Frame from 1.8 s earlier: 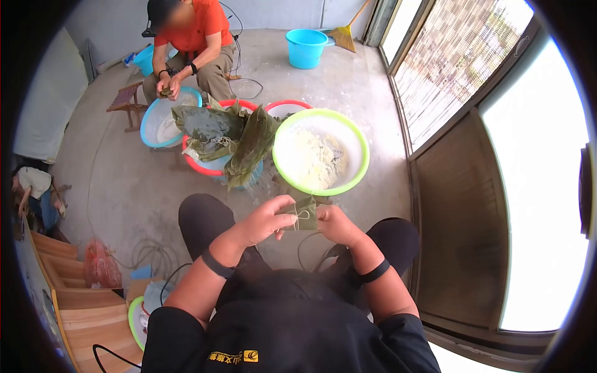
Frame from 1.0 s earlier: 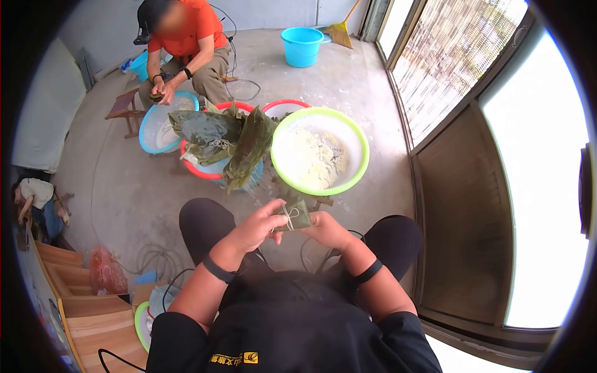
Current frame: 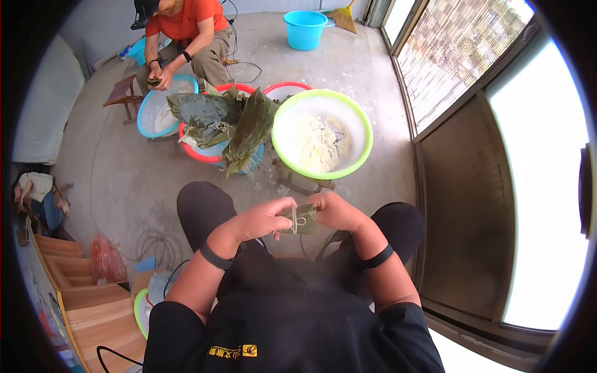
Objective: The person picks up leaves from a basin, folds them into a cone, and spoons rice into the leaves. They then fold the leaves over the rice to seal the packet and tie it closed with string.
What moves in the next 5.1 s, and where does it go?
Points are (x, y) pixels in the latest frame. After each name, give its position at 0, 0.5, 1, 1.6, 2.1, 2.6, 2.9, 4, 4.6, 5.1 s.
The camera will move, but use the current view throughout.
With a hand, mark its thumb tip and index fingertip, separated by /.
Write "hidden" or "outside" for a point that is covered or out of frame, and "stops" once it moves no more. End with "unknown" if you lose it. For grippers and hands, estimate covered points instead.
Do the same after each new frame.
leaf-wrapped rice packet: (299, 219) (288, 198) (291, 196) (293, 196) (296, 198) (298, 197) (296, 199) (302, 199) (310, 194) (310, 198)
white string: (296, 220) (288, 195) (289, 198) (289, 201) (290, 203) (292, 203) (292, 210) (296, 204) (301, 202) (307, 199)
left hand: (291, 222)/(298, 214) (285, 199)/(284, 190) (287, 198)/(285, 188) (289, 202)/(291, 192) (296, 208)/(297, 195) (296, 207)/(298, 195) (293, 210)/(297, 199) (296, 205)/(300, 195) (295, 217)/(287, 208) (293, 216)/(286, 210)
right hand: (304, 218)/(300, 216) (296, 205)/(294, 204) (300, 212)/(298, 203) (305, 202)/(303, 196) (305, 211)/(298, 204) (303, 209)/(300, 203) (303, 213)/(299, 206) (306, 199)/(307, 195) (311, 195)/(312, 191) (316, 194)/(317, 190)

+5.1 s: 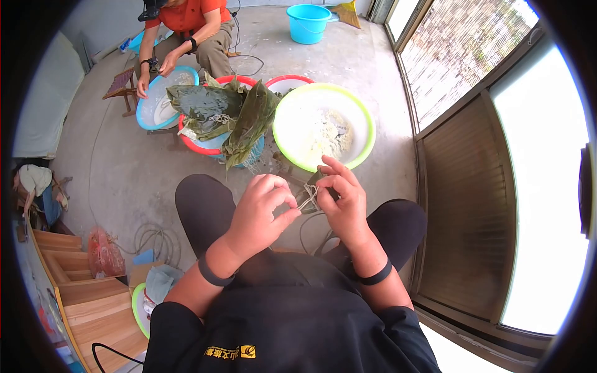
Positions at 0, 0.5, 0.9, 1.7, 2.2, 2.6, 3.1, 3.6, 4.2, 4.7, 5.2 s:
leaf-wrapped rice packet: (312, 193) (314, 197) (317, 199) (310, 203) (310, 194) (311, 200) (316, 217) (282, 48) hidden hidden hidden
left hand: (295, 212)/(288, 205) (277, 188)/(273, 193) (256, 166)/(264, 172) (285, 180)/(291, 190) (296, 193)/(300, 187) (303, 200)/(305, 188) (285, 199)/(282, 189) (221, 169)/(238, 169) (229, 165)/(235, 162) (230, 145)/(229, 145) (233, 141)/(231, 136)
right hand: (319, 189)/(320, 185) (324, 190)/(326, 187) (327, 191)/(329, 188) (322, 199)/(323, 193) (320, 195)/(326, 179) (318, 196)/(323, 182) (317, 217)/(323, 205) (313, 154)/(316, 138) (287, 228)/(281, 217) (289, 215)/(284, 204) (287, 212)/(283, 201)

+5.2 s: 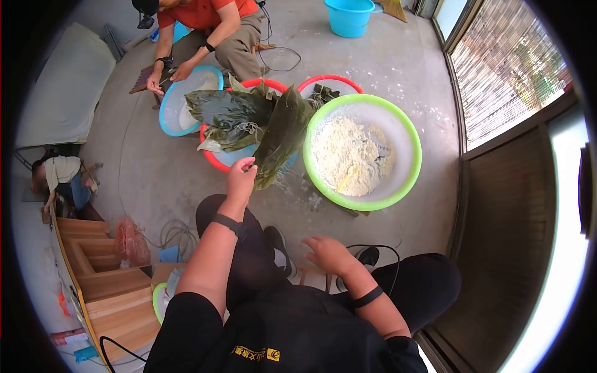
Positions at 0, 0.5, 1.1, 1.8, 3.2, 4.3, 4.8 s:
left hand: (255, 165)/(253, 158) (260, 168)/(260, 159) (259, 163)/(258, 157) (261, 162)/(258, 157) (269, 161)/(264, 157) (258, 153)/(262, 156) (260, 156)/(264, 157)

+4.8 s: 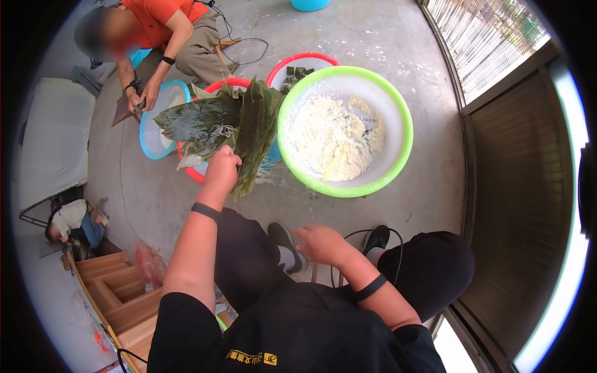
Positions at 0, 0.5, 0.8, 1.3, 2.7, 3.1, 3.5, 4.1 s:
long green bamboo leaf: (252, 129) (252, 130) (251, 130) (250, 130) (279, 200) (282, 220) (273, 209) (304, 263)
left hand: (233, 163)/(237, 163) (244, 173)/(239, 169) (244, 173)/(239, 170) (233, 163)/(230, 162) (288, 246)/(285, 231) (266, 201)/(274, 195) (265, 204)/(265, 183) (268, 262)/(291, 255)
right hand: (300, 248)/(296, 233) (300, 248)/(296, 233) (301, 249)/(297, 233) (301, 248)/(297, 233) (296, 218)/(290, 202) (301, 245)/(293, 222) (313, 236)/(312, 219) (332, 244)/(296, 247)

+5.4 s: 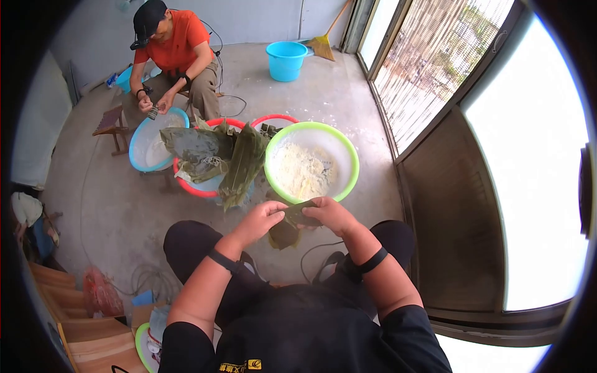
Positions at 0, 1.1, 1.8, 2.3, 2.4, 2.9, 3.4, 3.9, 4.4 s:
long green bamboo leaf: (291, 221) (268, 212) (278, 218) (292, 224) (295, 226) (293, 229) (293, 234) stops
left hand: (283, 215)/(290, 211) (259, 198)/(264, 200) (272, 204)/(275, 198) (273, 197)/(300, 202) (276, 198)/(301, 202) (277, 199)/(297, 202) (281, 202)/(299, 206) (295, 214)/(302, 211) (293, 226)/(296, 211)
right hand: (303, 211)/(297, 213) (274, 228)/(273, 215) (283, 219)/(281, 207) (295, 207)/(295, 202) (295, 207)/(297, 202) (305, 204)/(299, 189) (304, 205)/(298, 201) (304, 209)/(301, 208) (308, 216)/(301, 207)

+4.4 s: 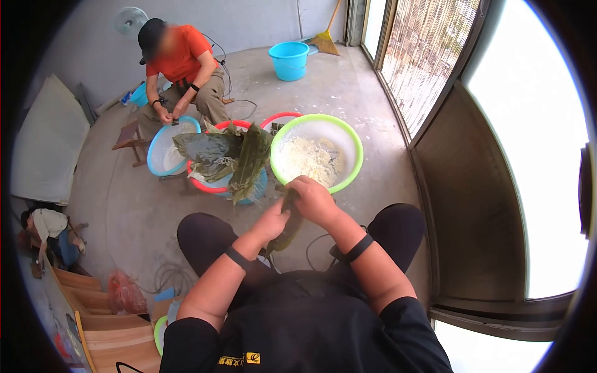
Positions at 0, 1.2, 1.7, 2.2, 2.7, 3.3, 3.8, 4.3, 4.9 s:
long green bamboo leaf: (288, 220) (265, 173) (265, 156) (263, 154) (263, 157) (269, 170) (281, 168) (277, 171) (271, 170)
yellow plastic spoon: hidden (306, 166) (308, 158) (300, 153) (304, 168) (302, 175) (272, 146) (310, 170) (296, 165)
left hand: (289, 210)/(292, 196) (258, 168)/(258, 163) (260, 152)/(260, 145) (259, 149)/(260, 142) (259, 147)/(260, 143) (263, 155)/(266, 155) (263, 151)/(278, 153) (258, 152)/(271, 158) (253, 149)/(266, 157)
right hand: (299, 199)/(291, 190) (306, 181)/(311, 177) (324, 167)/(322, 165) (317, 157)/(311, 158) (313, 172)/(311, 173) (313, 179)/(309, 181) (295, 160)/(287, 152) (323, 174)/(322, 176) (304, 171)/(304, 172)

